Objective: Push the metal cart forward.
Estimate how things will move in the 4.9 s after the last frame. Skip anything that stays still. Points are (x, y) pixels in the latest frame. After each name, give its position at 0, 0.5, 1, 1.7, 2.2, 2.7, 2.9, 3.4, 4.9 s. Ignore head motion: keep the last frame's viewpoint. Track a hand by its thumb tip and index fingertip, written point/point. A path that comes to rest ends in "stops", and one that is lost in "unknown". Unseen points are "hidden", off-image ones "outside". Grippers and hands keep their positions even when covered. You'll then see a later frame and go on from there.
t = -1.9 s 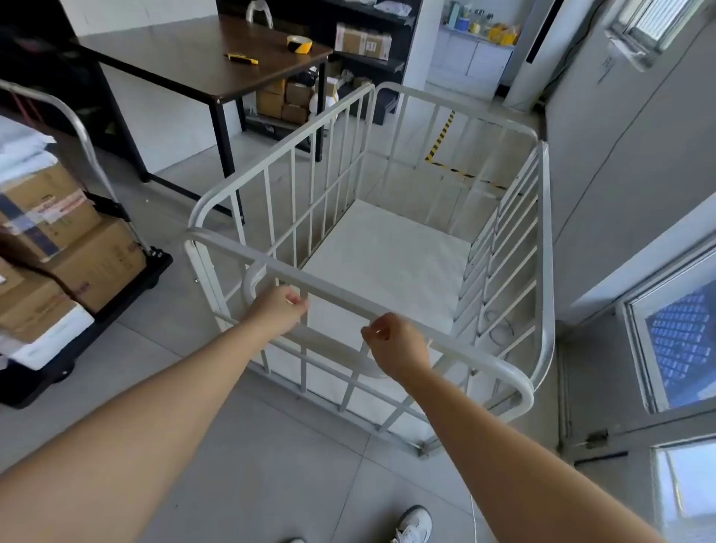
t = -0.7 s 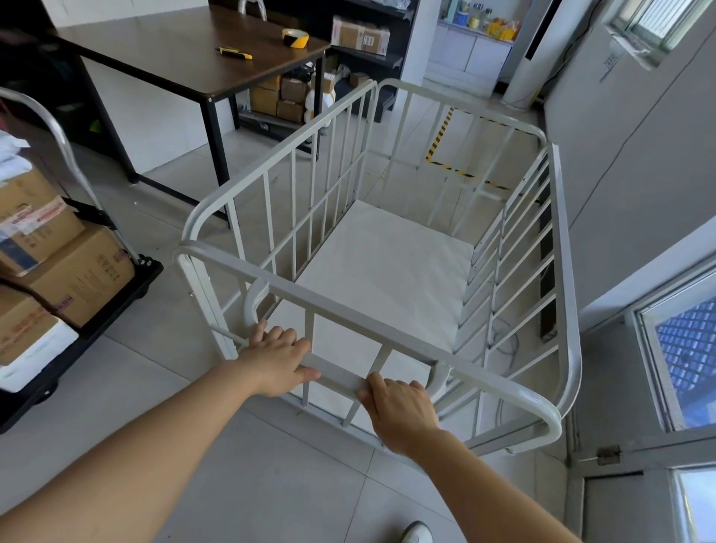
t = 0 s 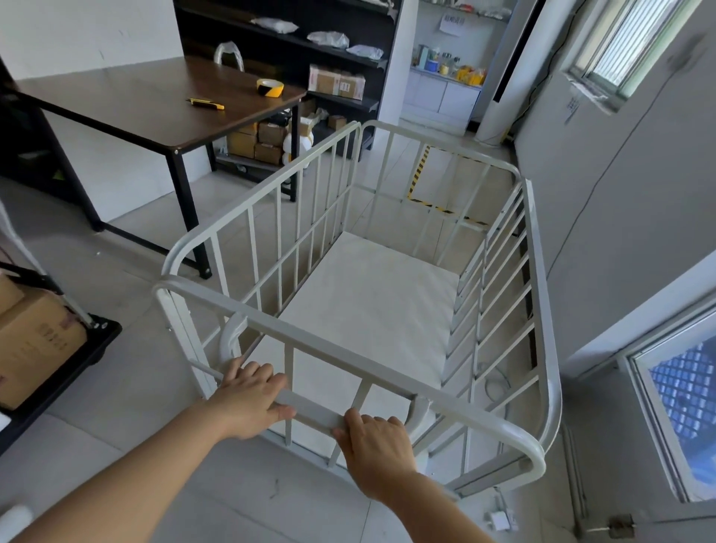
white metal cage cart: (367, 319) (378, 263) (377, 231) (368, 190) (379, 167) (387, 151) (386, 145) (386, 130) (423, 109)
left hand: (294, 402)/(283, 386) (310, 325)/(300, 315) (328, 281)/(319, 276) (342, 228)/(333, 229) (350, 203)/(342, 205) (358, 179)/(350, 181) (362, 171)/(353, 174) (367, 155)/(361, 159) (410, 129)/(403, 132)
right hand: (344, 428)/(350, 424) (355, 332)/(358, 343) (359, 287)/(368, 298) (366, 234)/(375, 246) (371, 208)/(378, 219) (376, 184)/(383, 195) (379, 175)/(385, 186) (382, 159)/(388, 170) (422, 132)/(426, 140)

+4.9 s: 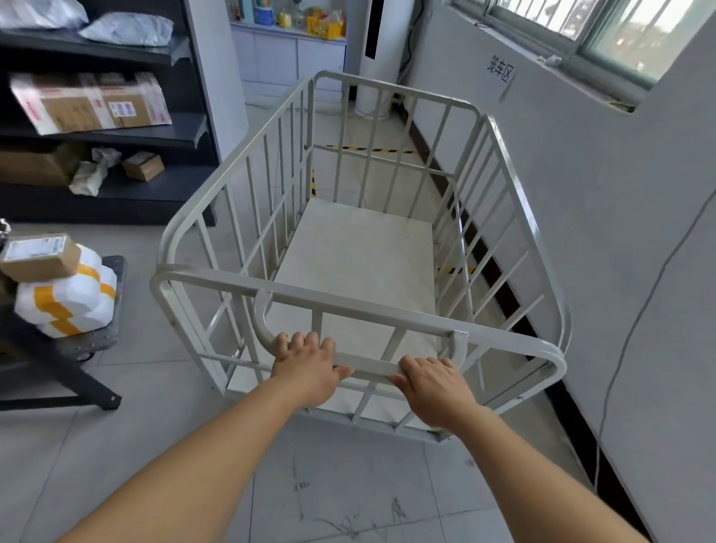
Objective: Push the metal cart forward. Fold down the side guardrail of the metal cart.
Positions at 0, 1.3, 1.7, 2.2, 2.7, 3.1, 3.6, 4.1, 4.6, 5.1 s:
white metal cage cart: (358, 272) (393, 165) (393, 140) (396, 121) (410, 106) (413, 99) (414, 91) (420, 90) (421, 90) (421, 96)
left hand: (349, 360)/(326, 350) (380, 213)/(362, 214) (387, 186)/(371, 186) (393, 160)/(378, 163) (398, 139)/(384, 143) (401, 128)/(388, 131) (412, 121)/(398, 124) (404, 115)/(391, 124) (426, 112)/(419, 111) (417, 117)/(398, 114)
right hand: (392, 369)/(405, 375) (407, 216)/(414, 225) (411, 184)/(419, 196) (415, 162)/(421, 171) (417, 140)/(421, 150) (419, 129)/(423, 138) (429, 120)/(432, 129) (421, 117)/(424, 127) (425, 129)/(418, 118) (458, 115)/(455, 113)

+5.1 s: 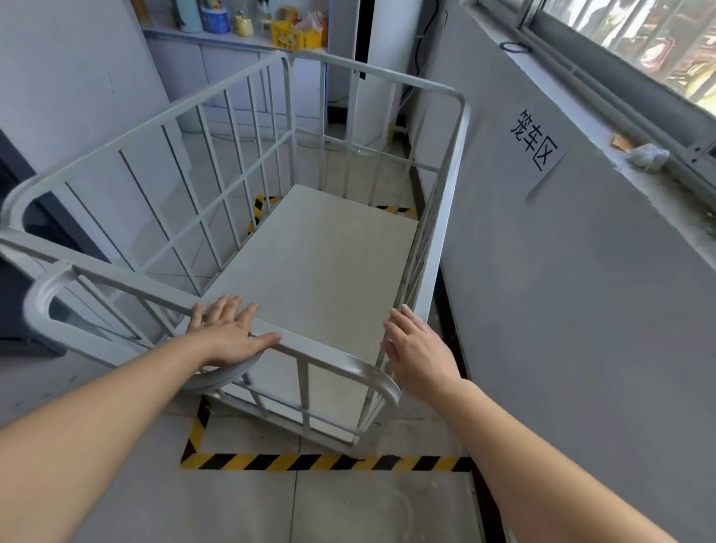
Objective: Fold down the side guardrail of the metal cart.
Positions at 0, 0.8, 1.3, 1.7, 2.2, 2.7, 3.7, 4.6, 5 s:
white metal cage cart: (302, 272) (299, 267) (328, 264) (352, 265) (345, 270) (329, 270) (334, 258) stops
left hand: (279, 334)/(255, 299) (324, 330)/(295, 350) (352, 364)/(304, 367) (375, 360)/(328, 359) (369, 366)/(315, 362) (330, 374)/(280, 366) (336, 352)/(288, 345) (335, 350)/(286, 345) (332, 355)/(281, 349)
right hand: (384, 335)/(384, 314) (380, 310)/(381, 305) (394, 310)/(391, 295) (414, 307)/(411, 296) (404, 312)/(403, 299) (380, 319)/(383, 306) (382, 301)/(385, 292) stops

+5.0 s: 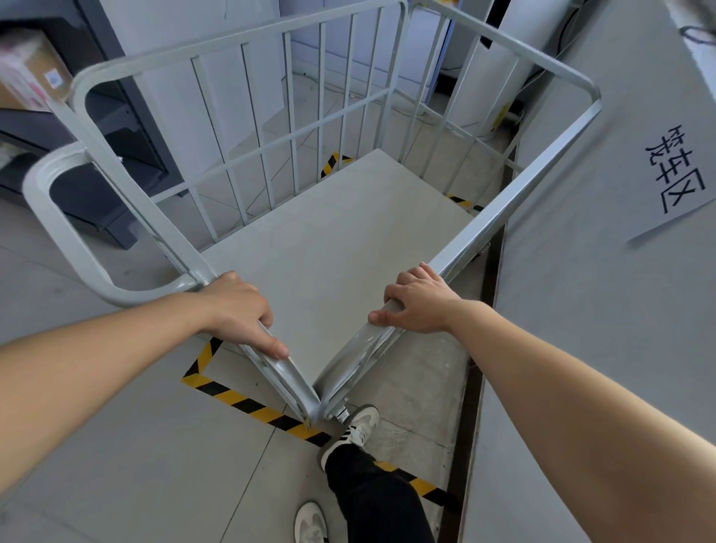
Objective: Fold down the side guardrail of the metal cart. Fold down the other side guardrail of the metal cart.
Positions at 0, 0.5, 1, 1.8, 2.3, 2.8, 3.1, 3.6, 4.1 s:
white metal cage cart: (333, 243) (336, 241) (337, 241) (335, 226) (298, 211) (209, 169) (194, 144) (187, 109) (163, 76)
left hand: (292, 353)/(245, 326) (302, 351)/(266, 328) (282, 359)/(240, 321) (289, 352)/(242, 324) (238, 299)/(235, 278) (105, 196)/(133, 175) (92, 165)/(118, 150) (73, 122)/(84, 123) (82, 108)/(77, 124)
right hand: (369, 313)/(385, 302) (374, 311)/(389, 301) (366, 312)/(383, 303) (364, 309)/(386, 304) (279, 283)/(305, 295) (126, 193)/(160, 210) (107, 162)/(133, 182) (77, 117)/(90, 139) (64, 104)/(66, 123)

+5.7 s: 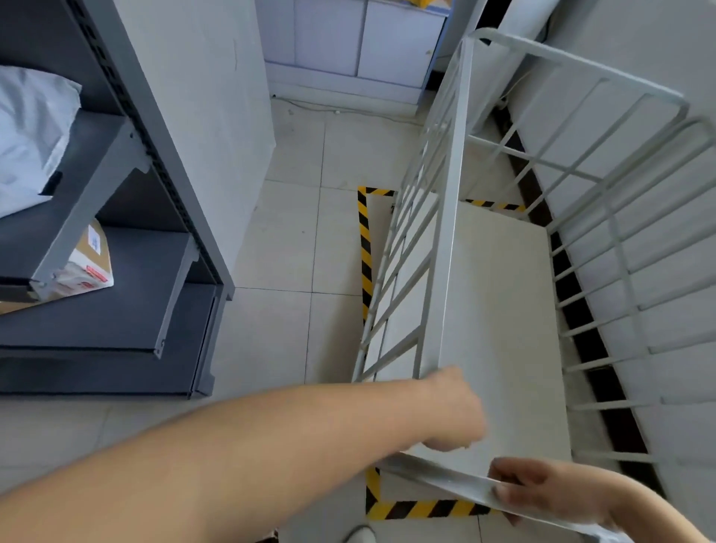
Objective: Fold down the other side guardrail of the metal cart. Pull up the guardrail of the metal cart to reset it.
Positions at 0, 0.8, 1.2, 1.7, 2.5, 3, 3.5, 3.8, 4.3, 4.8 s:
white metal cage cart: (481, 302) (512, 332) (514, 343) (521, 339) (524, 309) (517, 306) (525, 309) (527, 314) (579, 350) (623, 389)
left hand: (453, 439)/(444, 441) (425, 422)/(414, 385) (428, 426)/(415, 389) (427, 425)/(412, 384) (434, 422)/(416, 389) (433, 417)/(415, 387) (436, 416)/(414, 383) (433, 418)/(411, 382) (493, 419)/(456, 391) (573, 492)/(527, 481)
right hand: (487, 482)/(505, 499) (494, 459)/(516, 494) (497, 464)/(516, 499) (494, 456)/(513, 489) (493, 462)/(514, 499) (492, 459)/(511, 494) (493, 462)/(513, 497) (493, 464)/(516, 501) (509, 449)/(507, 456) outside/(675, 500)

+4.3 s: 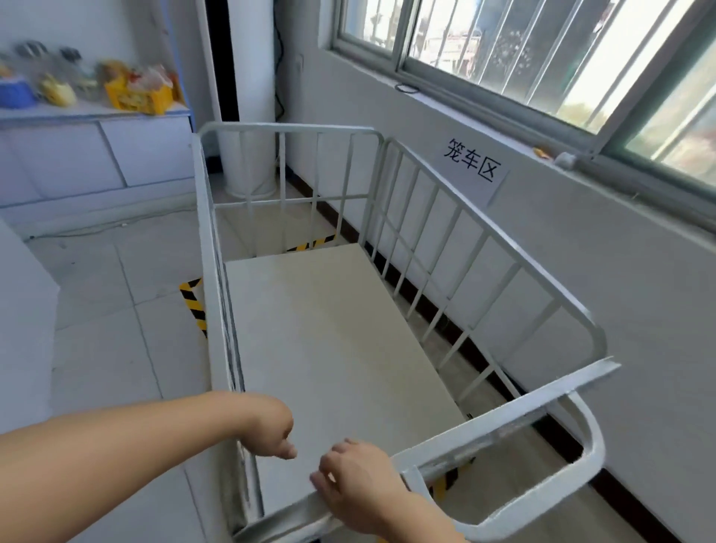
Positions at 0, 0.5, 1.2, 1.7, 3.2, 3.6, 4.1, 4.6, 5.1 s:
white metal cage cart: (338, 347) (371, 358) (377, 391) (380, 395) (443, 373) (447, 361) (468, 371) (467, 375) (483, 384)
left hand: (298, 446)/(269, 442) (374, 459)/(349, 476) (380, 474)/(360, 482) (377, 478)/(358, 486) (474, 425)/(430, 402) (450, 462)/(417, 455) (441, 451)/(416, 451) (437, 444)/(415, 448) (487, 491)/(454, 450)
right hand: (315, 463)/(331, 466) (465, 428)/(452, 408) (461, 446)/(458, 417) (469, 452)/(460, 422) (533, 420)/(532, 410) (535, 432)/(518, 413) (532, 411)/(525, 386) (524, 398)/(518, 390) (545, 465)/(554, 477)

